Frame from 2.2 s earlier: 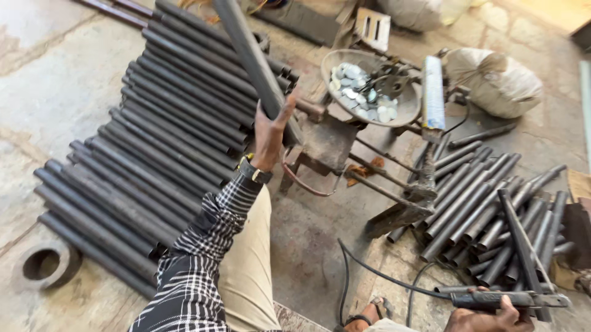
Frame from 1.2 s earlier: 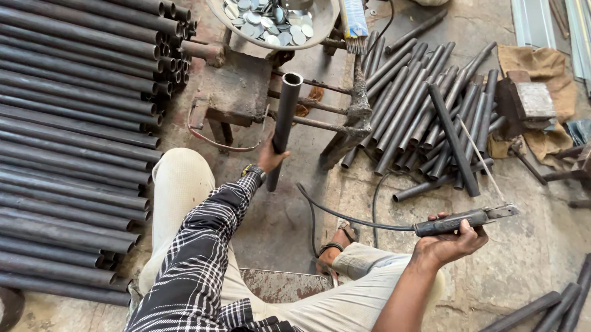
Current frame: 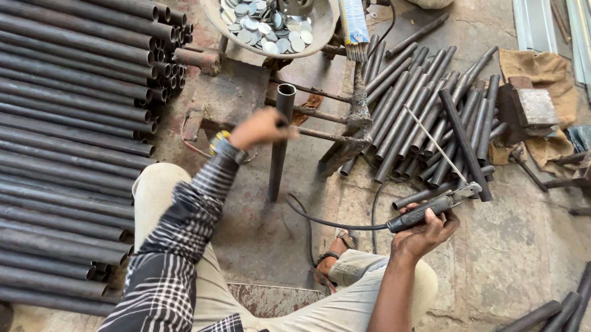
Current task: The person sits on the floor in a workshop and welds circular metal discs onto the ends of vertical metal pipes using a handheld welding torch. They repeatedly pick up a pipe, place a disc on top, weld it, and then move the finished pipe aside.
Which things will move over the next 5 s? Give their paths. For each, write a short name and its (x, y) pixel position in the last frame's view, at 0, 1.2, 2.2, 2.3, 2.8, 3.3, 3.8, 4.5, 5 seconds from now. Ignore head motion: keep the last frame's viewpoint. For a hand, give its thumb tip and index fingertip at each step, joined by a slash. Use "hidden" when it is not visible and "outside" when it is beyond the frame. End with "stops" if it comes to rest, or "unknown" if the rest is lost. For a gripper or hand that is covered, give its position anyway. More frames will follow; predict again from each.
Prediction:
welding torch with electrode: (432, 208) (435, 214) (437, 214) (436, 213) (434, 206) (422, 201) (403, 194) stops
handful of metal discs: hidden hidden (302, 11) (297, 7) (265, 10) (231, 100) (230, 104) (220, 104) (212, 98)
left hand: (297, 131)/(283, 129) (287, 52)/(310, 40) (290, 14)/(297, 8) (278, 4)/(285, 3) outside (234, 102)/(229, 86) (227, 107)/(232, 95) (220, 105)/(228, 89) (216, 103)/(217, 76)
right hand: (430, 214)/(446, 207) (439, 222)/(450, 213) (439, 220)/(452, 212) (440, 219)/(453, 210) (437, 209)/(448, 199) (421, 203)/(435, 196) (399, 196)/(417, 190) (398, 193)/(415, 186) (399, 192)/(415, 185)

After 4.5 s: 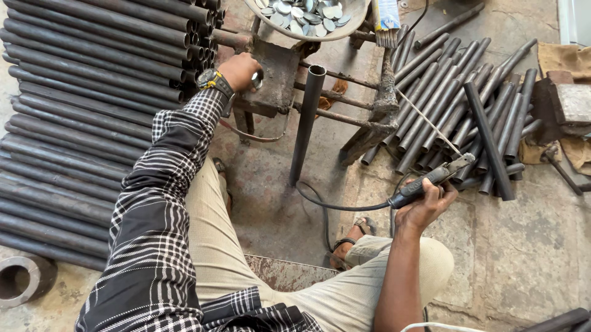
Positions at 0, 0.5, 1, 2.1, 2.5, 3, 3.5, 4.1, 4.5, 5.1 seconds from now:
welding torch with electrode: (431, 181) (431, 179) (428, 176) (425, 177) (415, 174) (391, 164) (388, 161) (380, 157) stops
handful of metal discs: (257, 77) (250, 72) (253, 54) stops
round metal disc: hidden hidden hidden (280, 57) (313, 69) (317, 70) (318, 68) (321, 66) (321, 68) hidden
left hand: (252, 91)/(261, 76) (248, 89)/(251, 63) (258, 60)/(250, 55) (289, 61)/(287, 51) (317, 78)/(315, 62) (316, 74)/(314, 65) (317, 73)/(315, 65) (317, 72)/(314, 65) (311, 63)/(311, 66) (309, 62)/(310, 61)
right hand: (426, 182)/(445, 177) (427, 181)/(445, 175) (422, 178)/(442, 172) (419, 180)/(439, 174) (405, 181)/(426, 172) (376, 173)/(400, 165) (373, 171)/(397, 160) (365, 167)/(392, 152) (358, 170)/(392, 155) (356, 172)/(390, 155)

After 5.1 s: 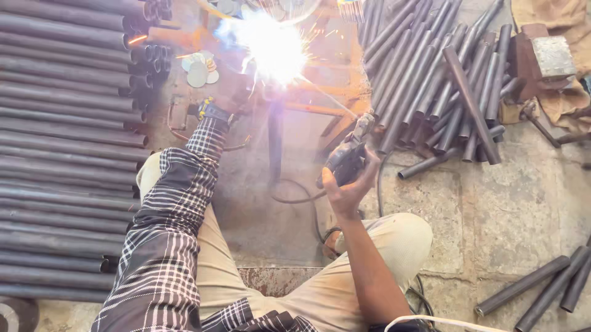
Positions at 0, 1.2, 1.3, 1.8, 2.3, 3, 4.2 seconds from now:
dark metal pipe: (274, 124) (262, 131) (260, 137) (264, 146) (266, 145) (272, 152) (305, 186)
welding torch with electrode: (349, 155) (357, 153) (351, 152) (322, 152) (321, 149) (328, 156) (303, 155)
round metal disc: hidden (266, 71) (265, 73) (274, 81) (276, 83) hidden hidden
left hand: (258, 60)/(260, 58) (272, 140)/(252, 124) (273, 145)/(253, 132) (276, 160)/(254, 146) (279, 176)/(258, 170) (285, 177)/(263, 171) (300, 171)/(305, 161)
right hand: (327, 170)/(358, 148) (338, 170)/(369, 150) (333, 169)/(363, 150) (303, 170)/(332, 148) (302, 169)/(331, 145) (305, 168)/(335, 147) (411, 311)/(420, 311)

